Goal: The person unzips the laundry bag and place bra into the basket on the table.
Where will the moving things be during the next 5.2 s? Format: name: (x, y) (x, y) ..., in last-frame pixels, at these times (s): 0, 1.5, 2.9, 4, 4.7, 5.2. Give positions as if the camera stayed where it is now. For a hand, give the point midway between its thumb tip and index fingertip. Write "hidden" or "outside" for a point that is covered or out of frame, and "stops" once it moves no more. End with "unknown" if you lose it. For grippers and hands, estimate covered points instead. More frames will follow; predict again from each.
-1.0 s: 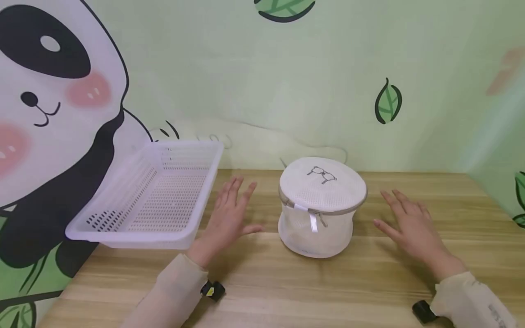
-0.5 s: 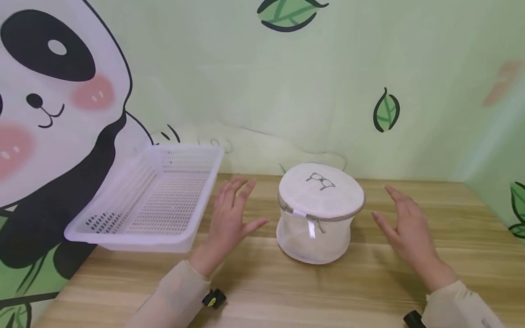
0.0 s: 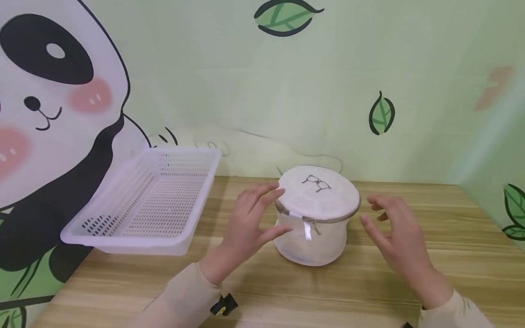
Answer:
white round mesh laundry bag: (315, 215) (317, 215) (317, 218) (316, 222) (309, 226) (314, 231)
left hand: (282, 207) (301, 211) (306, 215) (304, 219) (300, 224) (317, 228)
right hand: (354, 203) (316, 230) (315, 232) (316, 233) (320, 239) (320, 235)

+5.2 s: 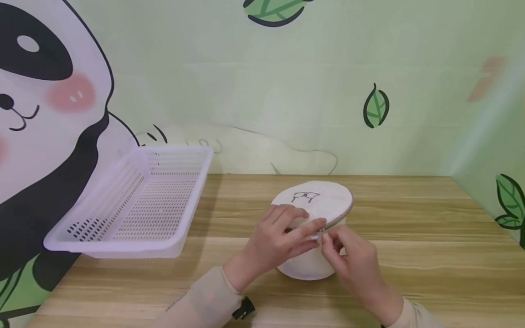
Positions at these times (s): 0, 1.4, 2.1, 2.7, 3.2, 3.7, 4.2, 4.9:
left hand: (315, 226) (302, 224) (299, 221) (295, 219) (291, 214) (284, 210) (284, 212) (311, 226)
right hand: (318, 233) (324, 234) (331, 230) (337, 223) (338, 222) (337, 222) (335, 225) (330, 230)

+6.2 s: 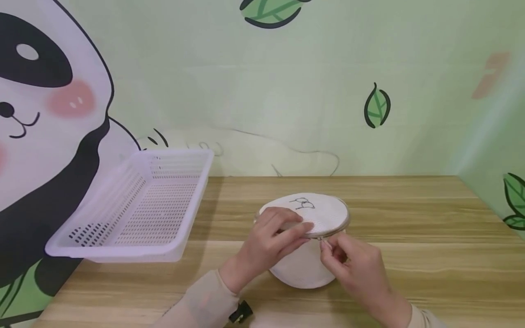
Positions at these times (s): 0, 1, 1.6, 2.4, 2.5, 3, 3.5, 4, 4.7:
left hand: (304, 226) (305, 227) (304, 226) (305, 226) (305, 226) (303, 227) (299, 224) (287, 222) (278, 230)
right hand: (319, 242) (322, 246) (321, 242) (320, 242) (320, 243) (330, 233) (341, 227) (340, 228) (337, 241)

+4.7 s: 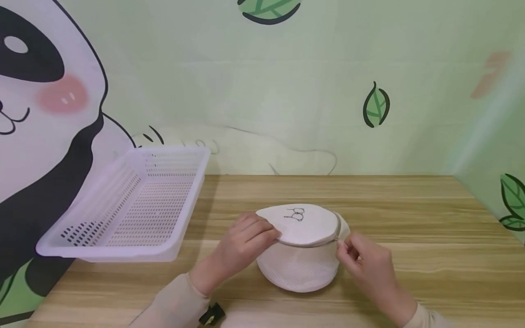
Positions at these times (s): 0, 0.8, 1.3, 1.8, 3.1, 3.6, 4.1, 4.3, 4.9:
left hand: (275, 230) (267, 228) (274, 231) (300, 239) (301, 245) (298, 244) (293, 241) (291, 240) (286, 237)
right hand: (334, 241) (324, 250) (319, 252) (317, 252) (313, 257) (317, 257) (321, 250) (323, 249) (328, 247)

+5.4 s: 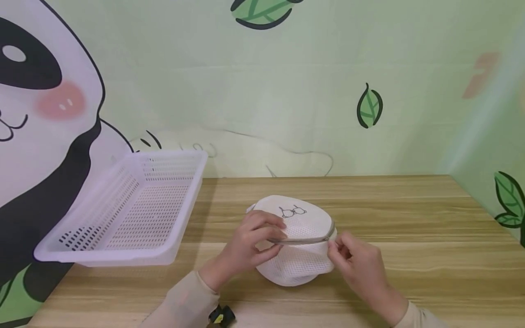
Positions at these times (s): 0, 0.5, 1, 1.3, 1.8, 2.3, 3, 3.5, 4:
left hand: (279, 235) (275, 230) (278, 229) (291, 235) (302, 239) (309, 241) (303, 241) (300, 241) (297, 240)
right hand: (327, 243) (327, 242) (326, 241) (326, 241) (321, 244) (318, 247) (313, 252) (315, 250) (318, 245)

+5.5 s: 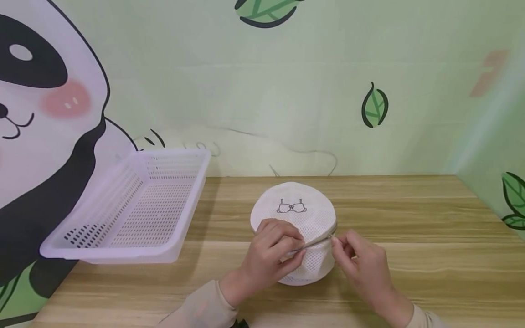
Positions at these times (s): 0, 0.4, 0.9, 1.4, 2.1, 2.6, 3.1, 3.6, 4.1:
white round mesh laundry bag: (294, 232) (294, 233) (296, 232) (299, 228) (306, 224) stops
left hand: (297, 240) (296, 240) (295, 239) (292, 232) (284, 223) (298, 234) (304, 237) (300, 236) (298, 237)
right hand: (329, 239) (331, 237) (333, 235) (332, 235) (322, 241) (321, 244) (317, 247) (311, 251) (308, 250)

